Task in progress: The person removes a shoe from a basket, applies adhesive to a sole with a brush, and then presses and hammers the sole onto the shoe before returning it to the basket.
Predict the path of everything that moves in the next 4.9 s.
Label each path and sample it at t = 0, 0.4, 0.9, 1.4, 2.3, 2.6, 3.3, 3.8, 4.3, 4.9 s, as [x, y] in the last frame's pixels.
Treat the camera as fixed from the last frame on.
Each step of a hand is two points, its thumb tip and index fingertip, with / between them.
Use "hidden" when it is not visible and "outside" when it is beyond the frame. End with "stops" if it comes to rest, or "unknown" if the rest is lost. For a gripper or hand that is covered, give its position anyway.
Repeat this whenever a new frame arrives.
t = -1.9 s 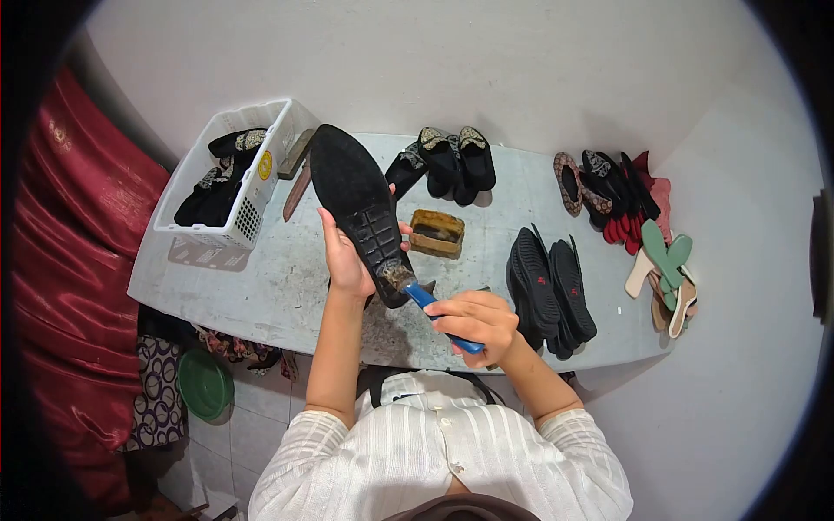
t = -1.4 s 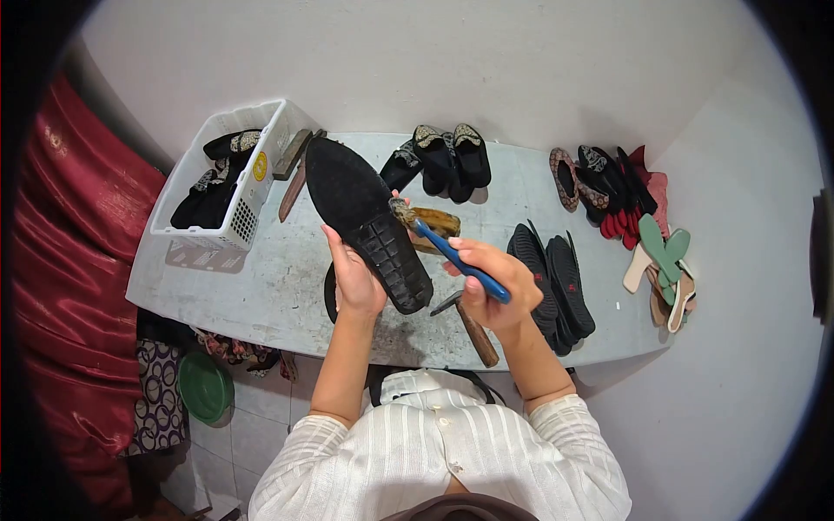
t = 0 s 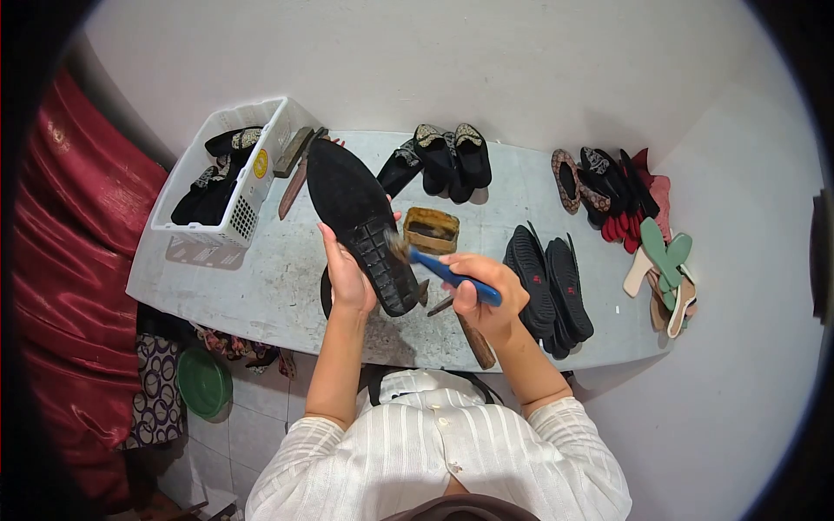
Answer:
black rubber sole: [360, 224] [373, 220] [395, 225] [392, 225] [392, 226] [380, 213] [366, 208] [359, 212] [357, 212] [374, 205]
blue-handled glue brush: [444, 270] [451, 276] [459, 252] [467, 234] [466, 249] [440, 277] [457, 278] [455, 279] [453, 283] [467, 261]
left hand: [316, 223]/[369, 195] [332, 218]/[386, 195] [348, 218]/[410, 210] [352, 217]/[411, 212] [356, 211]/[406, 197] [350, 206]/[392, 185] [322, 208]/[380, 182] [313, 210]/[373, 184] [317, 208]/[377, 192] [346, 204]/[392, 184]
right hand: [446, 278]/[452, 264] [452, 278]/[460, 265] [475, 269]/[477, 241] [488, 254]/[485, 229] [463, 284]/[475, 259] [449, 313]/[450, 292] [460, 281]/[468, 265] [458, 278]/[465, 266] [463, 281]/[467, 273] [481, 269]/[484, 252]

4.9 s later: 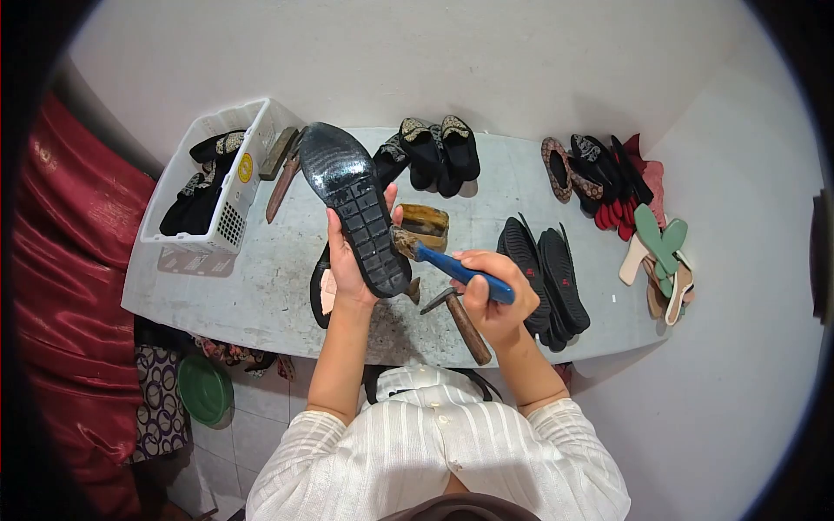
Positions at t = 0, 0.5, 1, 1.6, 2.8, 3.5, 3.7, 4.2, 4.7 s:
black rubber sole: [356, 208] [356, 209] [357, 209] [347, 208] [337, 214] [340, 218] [346, 217] [349, 206] [357, 209]
blue-handled glue brush: [452, 266] [441, 271] [442, 273] [448, 294] [442, 302] [442, 312] [474, 280] [419, 307] [412, 286]
left hand: [327, 210]/[374, 186] [327, 214]/[374, 189] [331, 215]/[376, 191] [319, 211]/[361, 188] [310, 220]/[353, 191] [311, 222]/[352, 195] [314, 222]/[357, 196] [322, 215]/[368, 192] [328, 215]/[377, 195]
right hand: [467, 273]/[470, 255] [447, 279]/[455, 268] [444, 276]/[454, 263] [452, 291]/[457, 281] [452, 306]/[455, 295] [460, 332]/[461, 310] [496, 288]/[495, 274] [428, 338]/[429, 323] [425, 321]/[422, 302]

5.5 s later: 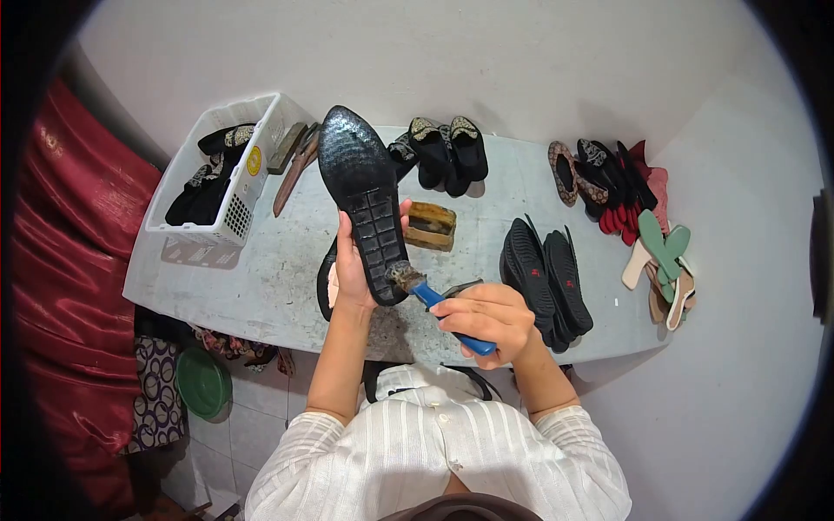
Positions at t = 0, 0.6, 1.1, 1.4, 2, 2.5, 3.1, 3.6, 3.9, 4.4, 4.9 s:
black rubber sole: [367, 203] [366, 205] [385, 201] [363, 196] [351, 201] stops
blue-handled glue brush: [439, 307] [447, 308] [438, 259] [457, 316] [466, 288] [446, 298] [438, 293] [442, 265] [450, 282] [445, 309] [433, 310]
left hand: [336, 211]/[385, 193] [336, 210]/[385, 189] [354, 212]/[408, 195] [332, 202]/[381, 180] [320, 209]/[364, 181] [328, 210]/[370, 180] [324, 207]/[366, 179] [326, 208]/[371, 183] [323, 209]/[370, 187] [326, 211]/[378, 190] [321, 212]/[367, 187]
right hand: [455, 334]/[447, 319] [458, 335]/[454, 315] [449, 308]/[446, 284] [469, 341]/[462, 324] [473, 323]/[469, 302] [457, 327]/[451, 311] [451, 317]/[446, 296] [452, 291]/[454, 269] [459, 300]/[461, 279] [456, 333]/[447, 314] [448, 341]/[442, 323]

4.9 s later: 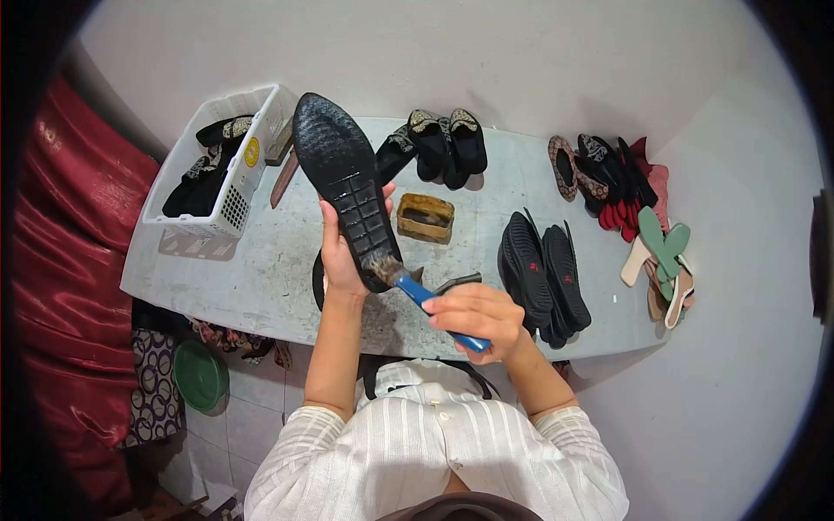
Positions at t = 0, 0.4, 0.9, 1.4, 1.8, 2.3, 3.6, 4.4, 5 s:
black rubber sole: [347, 190] [324, 207] [309, 230] [298, 174] [299, 144] [333, 237] [345, 242] [344, 240] [351, 243]
blue-handled glue brush: [427, 302] [469, 239] [437, 223] hidden hidden hidden [421, 218] stops
left hand: [316, 202]/[363, 177] [295, 221]/[341, 191] [282, 242]/[312, 215] [279, 189]/[279, 165] [271, 158]/[277, 137] [309, 239]/[311, 229] [338, 247]/[339, 212] [342, 229]/[342, 196] [362, 180]/[371, 176]
right hand: [443, 334]/[437, 316] [487, 248]/[478, 235] [442, 228]/[439, 218] [366, 230]/[367, 209] [327, 205]/[333, 192] [369, 207]/[366, 187] [359, 225]/[379, 206] [357, 228]/[377, 205] [374, 178]/[384, 180]

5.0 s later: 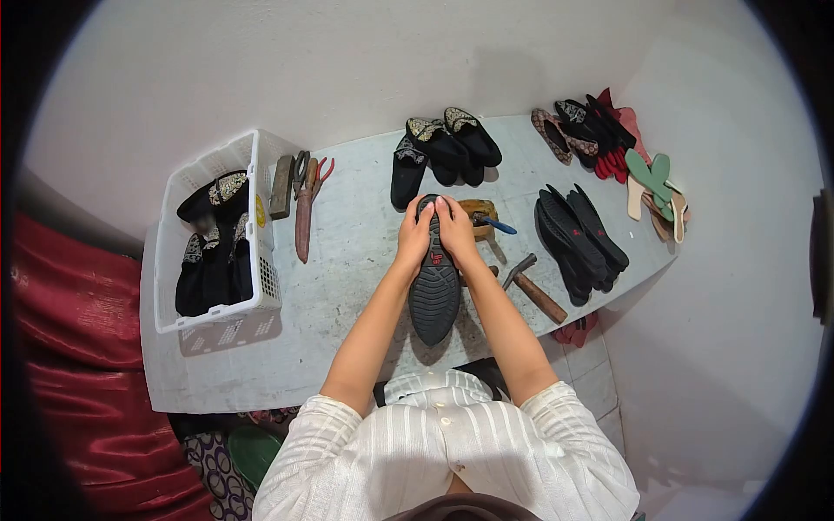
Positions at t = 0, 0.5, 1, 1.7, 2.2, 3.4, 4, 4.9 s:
wooden-handled hammer: [537, 292] [537, 292] [537, 292] [537, 292] [537, 292] [535, 301] [459, 235] [470, 240]
left hand: [430, 204]/[430, 198] [430, 204]/[426, 192] [429, 198]/[426, 194] [431, 199]/[427, 195] [425, 267]/[404, 250] [442, 285]/[424, 254] stops
right hand: [439, 199]/[439, 198] [439, 200]/[438, 194] [438, 196]/[440, 193] [431, 274]/[458, 242] [436, 276]/[440, 273] [528, 302]/[540, 295] [458, 244]/[471, 236] [462, 254]/[472, 243]

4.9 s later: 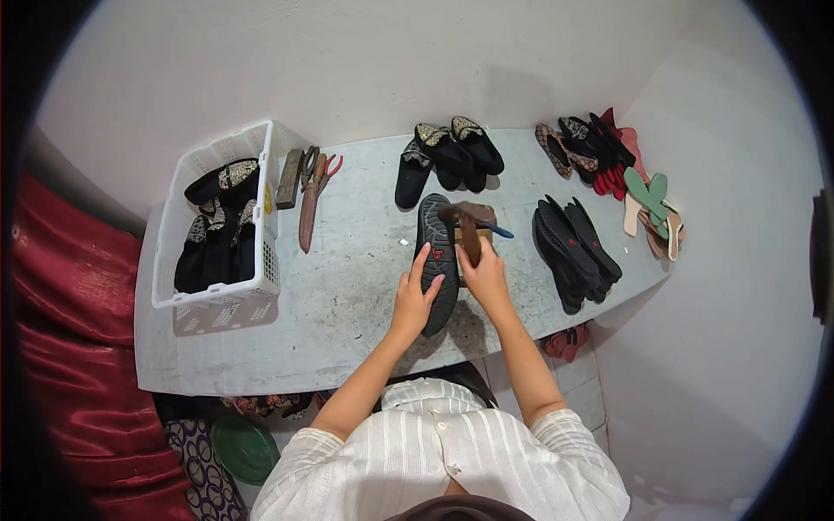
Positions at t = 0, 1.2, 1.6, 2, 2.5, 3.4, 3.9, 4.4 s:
wooden-handled hammer: [469, 237] [491, 288] [488, 288] [495, 295] [487, 309] [466, 341] [490, 333] [458, 322]
left hand: [442, 278]/[425, 244] [442, 278]/[427, 244] [443, 278]/[428, 244] [442, 277]/[427, 244] [442, 274]/[429, 244] [441, 276]/[429, 246] [434, 280]/[423, 252] [432, 313]/[438, 317]
right hand: [461, 250]/[471, 241] [478, 299]/[484, 287] [474, 306]/[478, 291] [480, 306]/[485, 285] [479, 328]/[482, 320] [476, 358]/[474, 344] [487, 350]/[485, 336] [471, 342]/[470, 325]

